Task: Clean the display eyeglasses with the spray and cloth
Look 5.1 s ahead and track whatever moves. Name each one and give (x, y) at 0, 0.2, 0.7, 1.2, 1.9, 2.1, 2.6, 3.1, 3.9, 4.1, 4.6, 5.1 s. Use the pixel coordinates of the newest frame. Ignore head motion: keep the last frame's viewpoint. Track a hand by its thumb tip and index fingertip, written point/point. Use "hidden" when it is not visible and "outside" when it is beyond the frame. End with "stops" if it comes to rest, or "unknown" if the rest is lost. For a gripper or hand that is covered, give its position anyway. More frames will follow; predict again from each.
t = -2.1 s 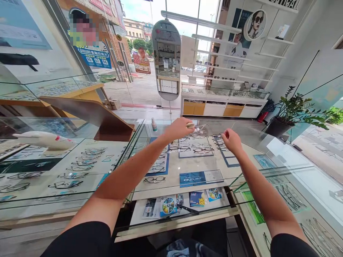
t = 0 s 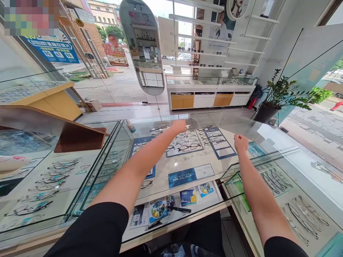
thin-framed eyeglasses: (188, 128) (188, 128) (184, 122) (164, 105) (151, 107) (149, 103) (152, 108) (151, 104) (136, 96) (143, 98) (142, 98) (149, 104)
beige cleaning cloth: hidden hidden hidden (132, 110) (107, 110) (106, 106) (117, 107) (116, 106) (99, 100) (107, 103) (104, 102) (114, 109)
right hand: (233, 135)/(236, 134) (233, 134)/(236, 134) (235, 133)/(238, 134) (179, 112)/(184, 122) (148, 111)/(151, 115) (157, 102)/(159, 107) (150, 100)/(168, 80) (159, 104)/(167, 89) (155, 106)/(158, 97) (144, 110)/(151, 95) (147, 108)/(153, 97) (137, 111)/(134, 104)

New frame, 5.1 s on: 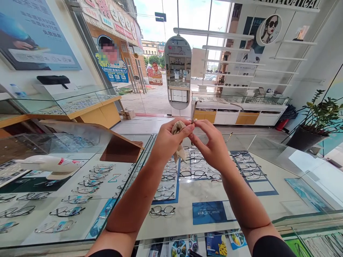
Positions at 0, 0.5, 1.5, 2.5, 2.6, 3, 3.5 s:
thin-framed eyeglasses: (193, 124) (205, 118) (207, 117) (204, 119) (201, 121) (194, 128) (191, 130)
beige cleaning cloth: (178, 136) (164, 146) (166, 157) (164, 161) stops
small white spray bottle: hidden hidden hidden (165, 118) (167, 120) (173, 127) (180, 132)
left hand: (198, 128)/(191, 126) (176, 132)/(174, 133) (169, 143)/(160, 138) (166, 112)/(169, 119) (157, 100)/(170, 124) (160, 102)/(172, 131) (183, 114)/(182, 133)
right hand: (190, 134)/(186, 126) (199, 129)/(194, 122) (200, 131)/(195, 123) (199, 130)/(195, 126) (197, 132)/(193, 129) (193, 133)/(185, 135) (190, 135)/(182, 138)

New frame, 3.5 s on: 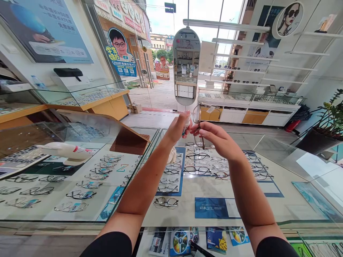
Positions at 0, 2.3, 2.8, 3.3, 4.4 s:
thin-framed eyeglasses: (199, 126) (206, 120) (206, 119) (205, 120) (208, 121)
beige cleaning cloth: (172, 156) hidden (167, 152) (183, 131) (194, 138)
small white spray bottle: (186, 127) (167, 132) (167, 132) hidden hidden
right hand: (198, 131)/(189, 133) (204, 122)/(198, 122) (205, 122)/(197, 122) (207, 122)/(198, 122) (212, 123)/(201, 126)

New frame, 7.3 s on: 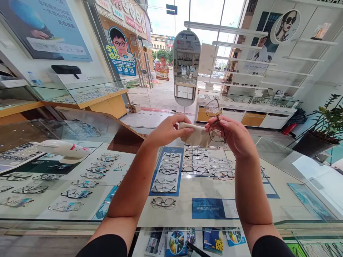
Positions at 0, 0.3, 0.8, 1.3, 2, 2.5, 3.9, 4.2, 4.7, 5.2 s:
thin-framed eyeglasses: (215, 120) (216, 118) (203, 125) (200, 128) (200, 128) (198, 129) (196, 132) (202, 131) (198, 133) (205, 131)
beige cleaning cloth: (196, 136) (194, 135) (190, 124) (194, 120) (195, 120) (194, 121) (190, 124) (192, 123) (192, 125) (195, 125)
left hand: (196, 130)/(191, 129) (197, 129)/(188, 127) (191, 115)/(183, 120) (192, 114)/(184, 120) (197, 116)/(189, 113) (200, 119)/(197, 118) (196, 115)/(191, 124) (192, 116)/(193, 123) (195, 114)/(193, 123) (203, 129)/(202, 119)
right hand: (218, 121)/(209, 123) (219, 117)/(210, 119) (203, 124)/(196, 128) (196, 127)/(191, 134) (198, 129)/(192, 136) (198, 131)/(195, 135) (196, 132)/(193, 141) (201, 129)/(197, 139) (198, 132)/(194, 144) (206, 129)/(201, 140)

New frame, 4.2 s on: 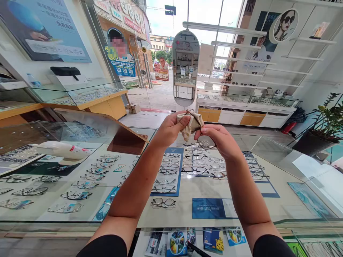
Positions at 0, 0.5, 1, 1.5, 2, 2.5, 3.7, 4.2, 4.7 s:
thin-framed eyeglasses: (200, 131) (197, 133) (204, 131) (199, 133) (210, 118) (206, 118) (207, 117) (204, 120) (208, 118)
beige cleaning cloth: (190, 123) (191, 125) (194, 125) (192, 124) (193, 126) (200, 134) (202, 134) (197, 136) (201, 134)
left hand: (191, 116)/(192, 123) (194, 114)/(192, 123) (202, 129)/(201, 119) (188, 110)/(195, 124) (192, 112)/(197, 122) (202, 120)/(200, 135) (214, 137)/(210, 129) (203, 124)/(205, 126) (214, 138)/(210, 127)
right hand: (199, 129)/(196, 139) (197, 132)/(193, 144) (205, 129)/(200, 140) (199, 131)/(195, 142) (215, 117)/(206, 124) (211, 116)/(202, 119) (211, 115)/(202, 117) (205, 122)/(193, 124) (211, 119)/(202, 119)

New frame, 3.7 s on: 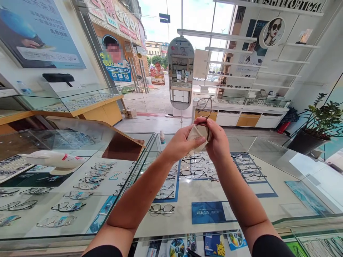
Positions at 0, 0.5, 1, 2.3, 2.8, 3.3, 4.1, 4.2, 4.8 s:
thin-framed eyeglasses: (203, 120) (200, 123) (204, 121) (207, 138) (209, 138) (198, 119) (197, 115) stops
beige cleaning cloth: (198, 137) (193, 139) (197, 138) (176, 131) (179, 132) (162, 125) (162, 124) (164, 125) (166, 128)
left hand: (210, 140)/(207, 132) (199, 128)/(201, 129) (210, 141)/(206, 130) (199, 141)/(195, 116) (202, 144)/(197, 119) (191, 129)/(174, 110) (188, 123)/(173, 105) (190, 125)/(173, 106) (193, 126)/(174, 108)
right hand: (207, 119)/(198, 120) (201, 126)/(189, 128) (206, 123)/(198, 123) (209, 134)/(206, 149) (210, 135)/(207, 148) (208, 133)/(216, 112) (209, 126)/(220, 106) stops

